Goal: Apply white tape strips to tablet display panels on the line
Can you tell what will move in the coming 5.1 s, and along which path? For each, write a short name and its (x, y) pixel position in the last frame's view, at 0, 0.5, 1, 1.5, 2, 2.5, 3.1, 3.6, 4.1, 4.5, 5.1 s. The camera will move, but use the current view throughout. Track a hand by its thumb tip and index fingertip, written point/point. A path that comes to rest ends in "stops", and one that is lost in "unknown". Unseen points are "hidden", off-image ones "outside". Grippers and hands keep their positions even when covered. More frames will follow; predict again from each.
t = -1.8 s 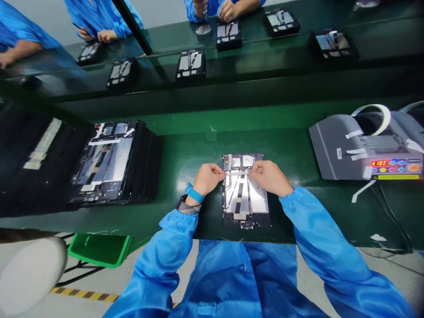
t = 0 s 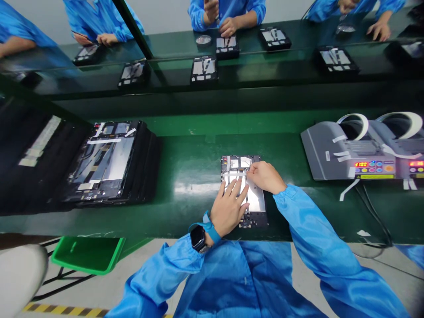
tablet display panel assembly: (244, 192) (244, 192) (244, 192) (244, 192) (244, 192) (244, 192) (244, 192) (241, 192) (100, 156) (95, 159) (103, 158)
long white tape strip: (236, 174) (236, 174) (236, 174) (237, 174) (233, 173) (233, 173) (233, 173) (233, 171) (87, 130) (97, 138) (108, 138)
short white tape strip: hidden hidden hidden hidden hidden hidden hidden (255, 166) (104, 114) (104, 133) (111, 132)
left hand: (247, 205)/(249, 187) (247, 203)/(248, 187) (244, 200)/(247, 185) (223, 175)/(221, 163) (224, 176)/(226, 160) (215, 173)/(214, 163) (220, 173)/(218, 164) (229, 210)/(216, 191) (61, 174)/(61, 159) (34, 178)/(47, 173) (104, 171)/(101, 157)
right hand: (249, 174)/(250, 178) (249, 174)/(250, 178) (248, 173)/(251, 176) (247, 173)/(255, 176) (236, 186)/(233, 173) (235, 189)/(233, 173) (244, 189)/(241, 171) (254, 226)/(265, 203) (103, 227)/(130, 171) (104, 216)/(122, 170) unknown

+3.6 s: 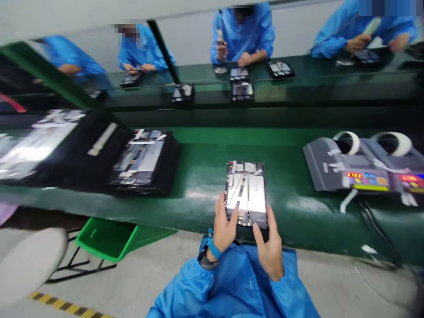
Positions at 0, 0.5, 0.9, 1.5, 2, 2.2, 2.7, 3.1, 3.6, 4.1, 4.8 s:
tablet display panel assembly: (246, 194) (143, 151) (136, 155) (141, 155) stops
long white tape strip: (240, 175) (138, 133) (138, 140) (144, 141) stops
short white tape strip: (260, 171) (157, 122) (149, 135) (152, 135) (154, 136) (155, 136) hidden hidden hidden hidden (146, 135)
left hand: (234, 209)/(224, 192) (120, 161)/(118, 152) (99, 163)/(105, 161) (147, 161)/(145, 152) (139, 152)/(143, 148) (138, 152)/(142, 149) (137, 153)/(140, 150) (138, 153)/(142, 150) (136, 153)/(141, 150) (135, 153)/(142, 148) (129, 153)/(139, 145)
right hand: (256, 225)/(268, 206) (142, 200)/(165, 162) (137, 197)/(155, 164) unknown

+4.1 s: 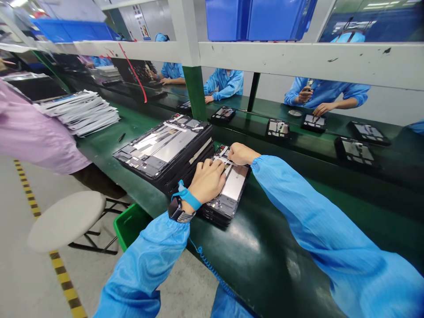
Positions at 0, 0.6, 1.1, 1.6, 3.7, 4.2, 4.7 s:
short white tape strip: hidden (245, 163) (266, 170) stops
right hand: (229, 160)/(228, 161) (251, 157)/(249, 156) outside unknown

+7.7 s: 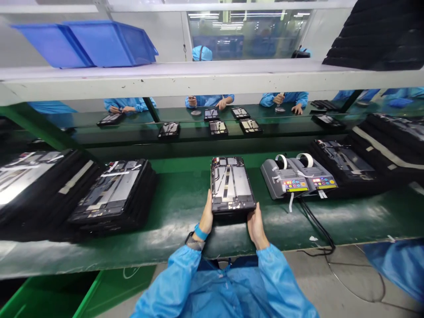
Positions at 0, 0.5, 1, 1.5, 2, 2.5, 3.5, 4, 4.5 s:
tablet display panel assembly: (231, 185) (218, 205) (211, 209) (209, 208) (214, 206) stops
short white tape strip: hidden hidden (325, 191) (324, 194) hidden hidden (230, 173) (220, 168) (226, 168)
short white tape strip: hidden hidden hidden hidden hidden (259, 171) (253, 163) (241, 168) hidden
right hand: (257, 203)/(243, 196) (246, 202)/(237, 193) (285, 201)/(277, 204) (322, 192)/(322, 197) unknown

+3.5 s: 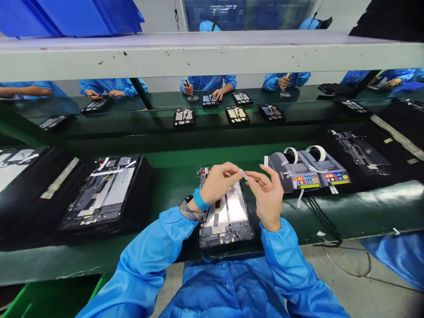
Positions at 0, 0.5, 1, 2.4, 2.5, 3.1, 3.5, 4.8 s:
short white tape strip: (243, 175) (231, 170) (239, 170) (239, 169) (240, 170) (232, 175) hidden (225, 171)
short white tape strip: hidden (244, 187) (244, 184) (240, 181) (240, 181) (255, 174) (246, 168) (234, 177)
short white tape strip: (266, 161) (253, 167) hidden hidden hidden (252, 157) (252, 153) (234, 149)
left hand: (245, 172)/(242, 176) (233, 171)/(234, 173) (237, 168)/(233, 174) (237, 167)/(234, 172) (238, 168)/(235, 174) (238, 177)/(233, 177) (231, 174)/(232, 177) (232, 176)/(224, 162)
right hand: (250, 178)/(261, 168) (248, 186)/(252, 176) (247, 184)/(247, 170) (244, 172)/(244, 172) (243, 172)/(244, 172) (254, 162)/(257, 160) (254, 165)/(256, 159) (236, 174)/(235, 153)

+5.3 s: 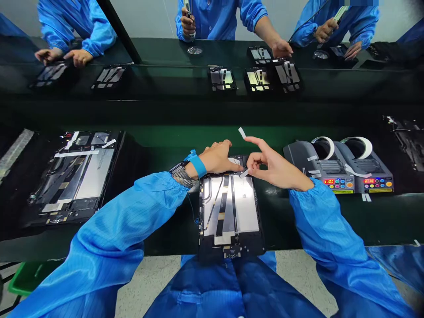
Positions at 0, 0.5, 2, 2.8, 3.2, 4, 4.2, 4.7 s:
short white tape strip: (242, 133) (238, 136) (256, 131) (247, 150) (242, 161) (254, 153) (256, 156) (244, 154)
left hand: (243, 170)/(233, 148) (243, 169)/(233, 148) (243, 170)/(231, 149) (243, 170)/(231, 149) (244, 170)/(231, 149) (236, 164)/(237, 163) (242, 168)/(241, 171) (241, 168)/(240, 172)
right hand: (248, 173)/(242, 139) (249, 173)/(238, 142) (249, 163)/(253, 138) (247, 186)/(238, 163) (248, 188)/(242, 166) (254, 182)/(252, 161) (257, 183)/(256, 162) (252, 177)/(244, 162)

